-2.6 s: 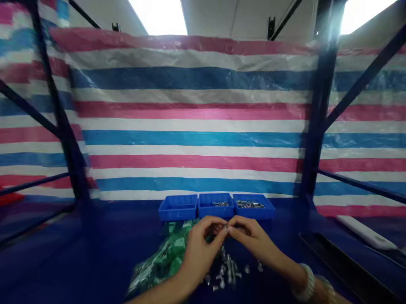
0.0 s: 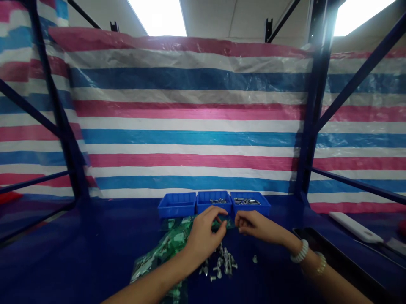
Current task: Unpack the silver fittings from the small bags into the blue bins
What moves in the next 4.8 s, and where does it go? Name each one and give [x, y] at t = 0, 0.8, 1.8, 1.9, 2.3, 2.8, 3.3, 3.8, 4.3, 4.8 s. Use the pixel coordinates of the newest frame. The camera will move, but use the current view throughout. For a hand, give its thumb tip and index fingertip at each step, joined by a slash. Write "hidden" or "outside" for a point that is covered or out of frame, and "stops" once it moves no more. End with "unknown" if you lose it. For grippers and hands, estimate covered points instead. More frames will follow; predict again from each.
silver fitting: [242, 236] [228, 219] hidden hidden hidden hidden hidden hidden hidden hidden
silver fitting: [255, 259] [255, 259] [257, 260] [253, 255] [229, 226] [223, 205] hidden hidden hidden hidden
silver fitting: hidden hidden hidden hidden hidden hidden hidden [232, 242] [230, 225] [226, 223]
left hand: [224, 223]/[230, 217] [224, 214]/[227, 221] [223, 209]/[228, 208] [220, 214]/[227, 214] [228, 240]/[229, 228] [221, 206]/[228, 202] [210, 213]/[220, 209] [213, 221]/[222, 220] [224, 232]/[226, 225] [228, 230]/[226, 227]
right hand: [241, 230]/[235, 230] [230, 218]/[234, 224] [262, 266]/[254, 260] [256, 256]/[251, 259] [229, 231]/[232, 234] [226, 221]/[227, 234] [240, 280]/[230, 253] [243, 242]/[233, 245] [230, 225]/[225, 217] [226, 225]/[225, 215]

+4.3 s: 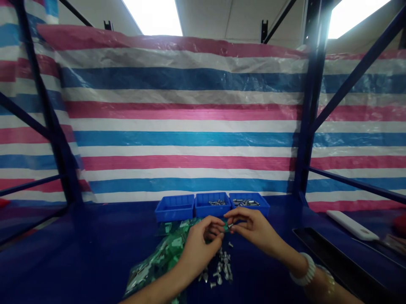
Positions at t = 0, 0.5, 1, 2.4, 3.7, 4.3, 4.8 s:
silver fitting: [229, 228] [225, 227] [215, 191] hidden hidden hidden hidden
silver fitting: hidden hidden hidden hidden [224, 234] [223, 224] hidden
left hand: [223, 235]/[226, 228] [228, 233]/[225, 231] [219, 193]/[220, 192] [226, 235]/[224, 228] [212, 229]/[216, 215] [228, 231]/[222, 228] [218, 203]/[226, 197]
right hand: [229, 228]/[224, 219] [226, 228]/[224, 218] [236, 217]/[232, 210] [225, 229]/[222, 231] [226, 235]/[224, 236] [224, 227]/[225, 230] [230, 259]/[227, 256]

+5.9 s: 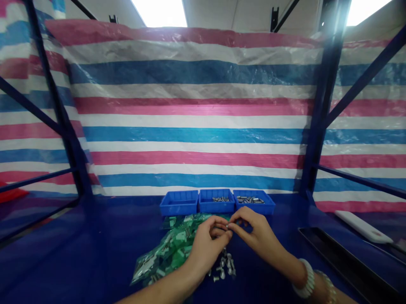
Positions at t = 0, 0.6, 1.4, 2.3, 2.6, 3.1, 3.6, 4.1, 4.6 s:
silver fitting: [227, 227] [228, 200] hidden hidden hidden hidden hidden hidden hidden
silver fitting: hidden hidden hidden [228, 227] [226, 228] [227, 203] hidden hidden hidden
left hand: [233, 235]/[229, 227] [225, 203]/[231, 201] [218, 222]/[224, 221] [227, 233]/[228, 228] [230, 235]/[226, 227] [223, 207]/[229, 206] [213, 211]/[219, 206] [216, 225]/[223, 224] [228, 229]/[226, 229]
right hand: [230, 225]/[229, 226] [227, 225]/[225, 227] [236, 241]/[226, 240] [231, 228]/[228, 227] [228, 229]/[227, 226] [229, 222]/[224, 224] [231, 253]/[228, 253] [233, 244]/[228, 243] [226, 238]/[231, 233]

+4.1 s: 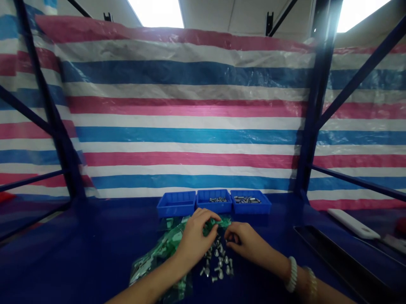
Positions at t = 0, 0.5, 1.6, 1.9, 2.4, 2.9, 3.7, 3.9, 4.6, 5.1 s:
silver fitting: [226, 241] [227, 234] [221, 220] hidden hidden hidden hidden hidden hidden hidden
left hand: [214, 227]/[221, 225] [226, 230]/[225, 230] [219, 216]/[221, 215] [214, 194]/[219, 188] [210, 219]/[218, 211] [227, 229]/[226, 225] [213, 217]/[221, 209] [212, 222]/[219, 218] [227, 234]/[226, 229] [216, 200]/[221, 193]
right hand: [231, 245]/[226, 244] [225, 239]/[229, 234] [221, 226]/[221, 239] [227, 237]/[220, 235] [226, 233]/[222, 232] [228, 221]/[227, 228] [226, 242]/[218, 242] [226, 229]/[221, 230] [226, 223]/[227, 230] [225, 233]/[215, 233]

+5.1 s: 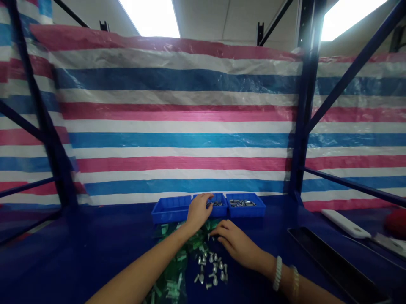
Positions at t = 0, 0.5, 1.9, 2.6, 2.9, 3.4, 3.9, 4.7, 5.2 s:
silver fitting: hidden hidden hidden [225, 250] [220, 231] [220, 232] [220, 204] hidden hidden
silver fitting: hidden hidden hidden hidden hidden hidden hidden [222, 262] [221, 235]
left hand: [211, 204]/[216, 197] [209, 230]/[216, 226] [218, 208]/[220, 204] [209, 224]/[217, 216] [216, 242]/[218, 227] [224, 243]/[222, 237] [216, 206]/[218, 203] [205, 227]/[213, 223] [224, 255]/[225, 242]
right hand: [220, 238]/[210, 238] [223, 243]/[217, 246] [220, 224]/[216, 233] [226, 256]/[222, 249] [224, 231]/[215, 229] [222, 230]/[217, 222] [224, 224]/[222, 222] [226, 263]/[224, 264] [222, 237]/[222, 238]

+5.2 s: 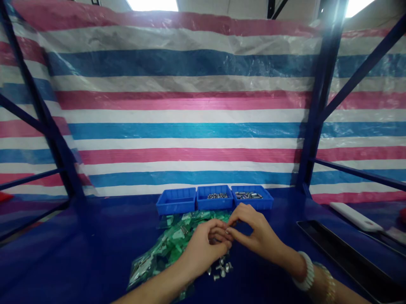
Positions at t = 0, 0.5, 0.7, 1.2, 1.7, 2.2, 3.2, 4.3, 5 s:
silver fitting: [228, 227] [221, 223] [223, 201] hidden hidden hidden hidden hidden hidden
silver fitting: hidden hidden hidden hidden [231, 225] [226, 225] [210, 185] hidden hidden
left hand: [231, 247]/[232, 234] [225, 224]/[222, 224] [225, 203]/[224, 203] [216, 208]/[222, 200] [225, 221]/[224, 217] [229, 219]/[227, 223] [215, 187]/[217, 182] [219, 227]/[225, 221] [225, 229]/[226, 229]
right hand: [228, 229]/[228, 230] [225, 227]/[220, 229] [226, 222]/[221, 217] [227, 256]/[222, 246] [225, 229]/[230, 225] [231, 226]/[226, 225] [228, 228]/[223, 228] [234, 223]/[229, 224] [225, 222]/[229, 235]

